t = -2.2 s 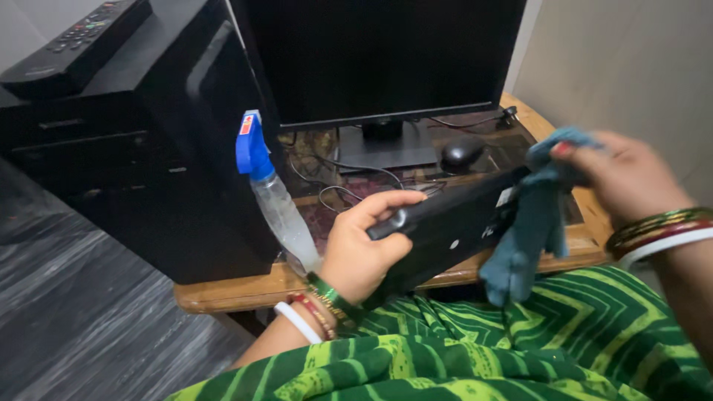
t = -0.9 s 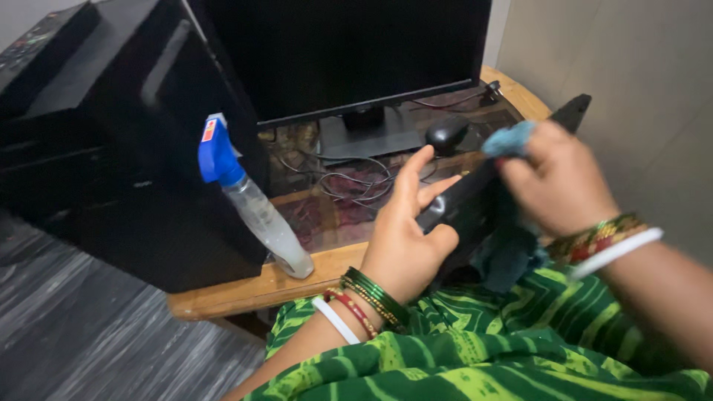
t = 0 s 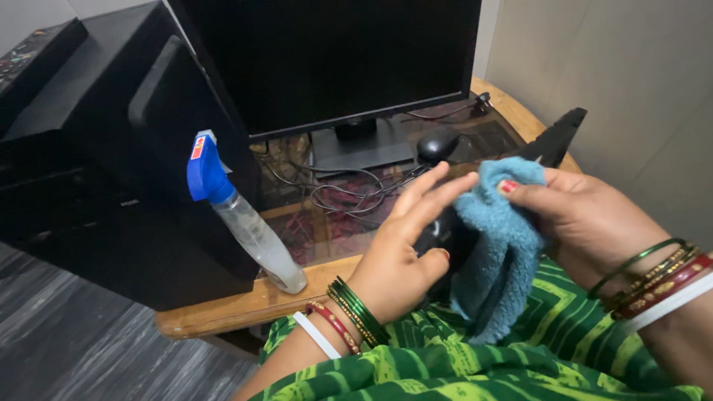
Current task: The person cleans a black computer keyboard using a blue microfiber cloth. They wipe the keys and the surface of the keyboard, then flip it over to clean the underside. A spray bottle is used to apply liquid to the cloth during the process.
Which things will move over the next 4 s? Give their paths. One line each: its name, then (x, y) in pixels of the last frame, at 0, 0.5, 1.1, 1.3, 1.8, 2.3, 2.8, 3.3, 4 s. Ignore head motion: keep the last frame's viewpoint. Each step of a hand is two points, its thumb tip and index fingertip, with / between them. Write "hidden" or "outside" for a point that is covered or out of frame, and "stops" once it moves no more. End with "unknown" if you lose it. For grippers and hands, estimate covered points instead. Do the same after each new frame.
black keyboard: (507, 195) (503, 192) (503, 201) (501, 203) (496, 205) (507, 197) (497, 202) (496, 189) (491, 217)
blue microfiber cloth: (498, 239) (481, 251) (570, 240) (519, 233) (528, 223) (447, 259) (535, 213) (441, 264) (497, 239)
left hand: (436, 258)/(471, 187) (436, 249)/(464, 196) (439, 256)/(460, 191) (446, 263)/(446, 173) (444, 261)/(440, 169) (438, 257)/(425, 160) (439, 260)/(430, 159) (428, 260)/(407, 163) (419, 322)/(410, 269)
right hand: (510, 185)/(491, 185) (485, 209)/(480, 215) (600, 130)/(580, 141) (518, 200)/(511, 178) (556, 190)/(538, 158) (470, 250)/(451, 220) (558, 157)/(544, 134) (449, 242)/(431, 202) (486, 215)/(479, 185)

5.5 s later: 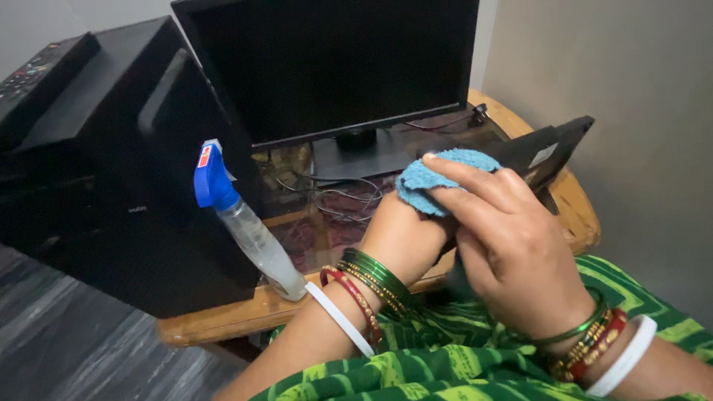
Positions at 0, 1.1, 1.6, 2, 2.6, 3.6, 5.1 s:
black keyboard: (507, 176) (471, 210) (466, 214) (469, 204) (458, 223) (445, 252) (447, 241)
blue microfiber cloth: (437, 187) (452, 175) (475, 245) (442, 254) (468, 212) (475, 257) (513, 220)
left hand: (457, 213)/(459, 197) (415, 233)/(426, 210) (412, 238)/(421, 223) (419, 250)/(426, 216) (395, 272)/(406, 237) (354, 302)/(368, 289) (357, 290)/(371, 283)
right hand: (463, 219)/(436, 183) (451, 196)/(442, 163) (455, 172)/(460, 170) (411, 212)/(418, 204) (462, 192)/(469, 188) (454, 232)/(455, 211) (469, 208)/(483, 182)

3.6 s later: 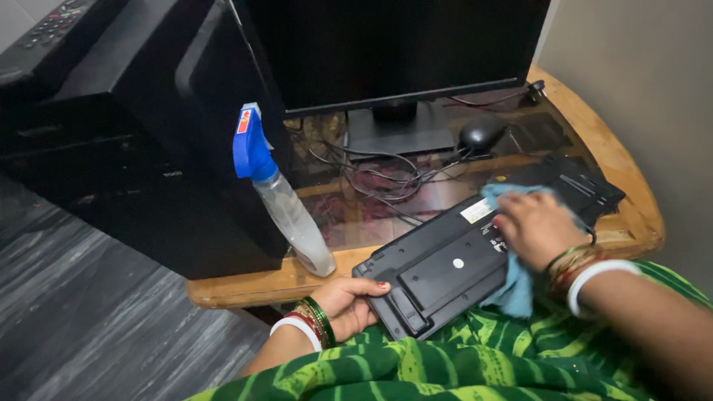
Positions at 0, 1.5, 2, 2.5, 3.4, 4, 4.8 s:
black keyboard: (488, 243) (490, 232) (491, 237) (491, 236) (493, 233) (491, 227) (488, 232)
blue microfiber cloth: (518, 251) (564, 214) (568, 210) (513, 237) (540, 215) (590, 173) (457, 237)
left hand: (384, 286)/(399, 273) (388, 273)/(402, 267) stops
right hand: (497, 222)/(499, 198) (514, 196)/(533, 168) (504, 209)/(518, 184) (541, 208)/(570, 187) (529, 208)/(545, 181) (529, 206)/(555, 170) (427, 298)/(413, 260)

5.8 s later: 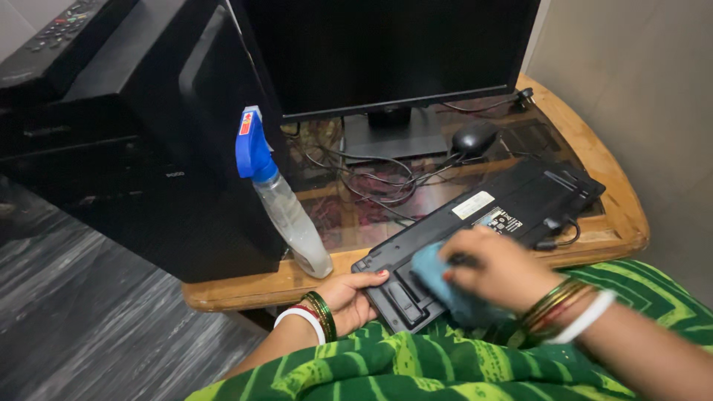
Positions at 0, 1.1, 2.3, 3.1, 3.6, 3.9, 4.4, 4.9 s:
blue microfiber cloth: (451, 281) (465, 260) (508, 245) (513, 264) (502, 271) (506, 274) (513, 279) (519, 294)
clear spray bottle with blue nozzle: (280, 198) (280, 198) (280, 198) (269, 199) (283, 204) (342, 235) (410, 274) (420, 295)
left hand: (384, 273)/(398, 268) (386, 274)/(399, 270) (386, 265)/(388, 273) (290, 215)/(243, 221) (306, 187)/(260, 180) (391, 237)/(370, 189) (465, 283)/(465, 245) (474, 321)/(475, 285)
right hand: (446, 273)/(448, 258) (414, 290)/(412, 277) (511, 225)/(503, 217) (530, 225)/(512, 222) (519, 235)/(500, 231) (523, 237)/(503, 236) (535, 241)/(515, 233) (526, 251)/(505, 244)

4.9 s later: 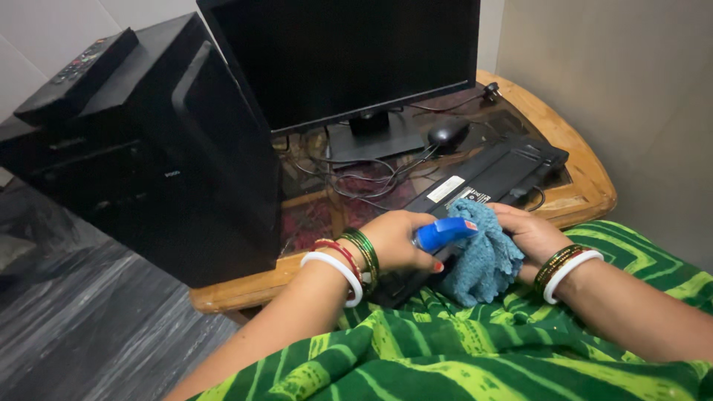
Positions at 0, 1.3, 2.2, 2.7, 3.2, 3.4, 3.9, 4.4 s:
clear spray bottle with blue nozzle: (390, 258) (374, 257) (375, 265) (368, 263) (365, 267) (363, 263) (370, 267) (344, 244)
left hand: (437, 274)/(439, 246) (420, 246)/(419, 234) (428, 265)/(420, 244) (418, 255)/(414, 236) (411, 258)/(413, 241) (409, 253)/(406, 236) (421, 259)/(417, 243) (391, 235)/(382, 214)
right hand: (483, 215)/(465, 212) (490, 220)/(475, 216) (481, 224)/(466, 222) (475, 228)/(463, 227) (487, 215)/(472, 212) (484, 217)/(469, 215) (480, 220)/(467, 218) (494, 209)/(485, 207)

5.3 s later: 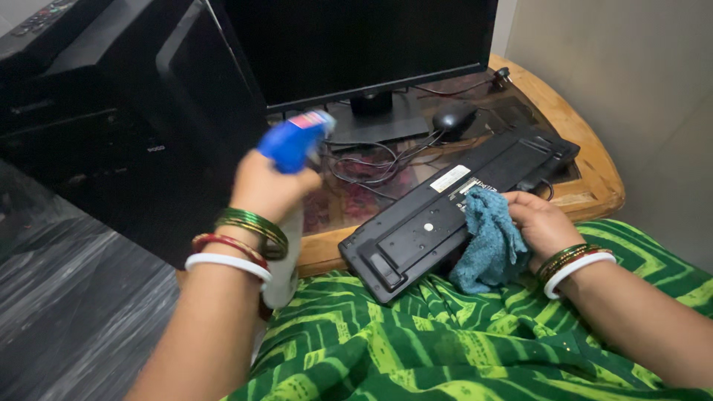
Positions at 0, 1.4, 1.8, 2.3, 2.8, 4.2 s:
black keyboard: (461, 207) (459, 206) (460, 199) (457, 205) (457, 205) (449, 216)
blue microfiber cloth: (488, 242) (495, 235) (510, 214) (446, 236) (482, 239) (466, 228)
clear spray bottle with blue nozzle: (284, 209) (263, 170) stops
left hand: (316, 179)/(309, 164) (367, 239)/(370, 243) (364, 236)/(367, 229) (364, 236)/(369, 231) (365, 236)/(371, 229) (338, 229)/(352, 232)
right hand: (500, 206)/(492, 204) (512, 198)/(503, 195) (518, 164)/(515, 158) (385, 257)/(383, 237) (490, 183)/(489, 177) (474, 220)/(465, 206)

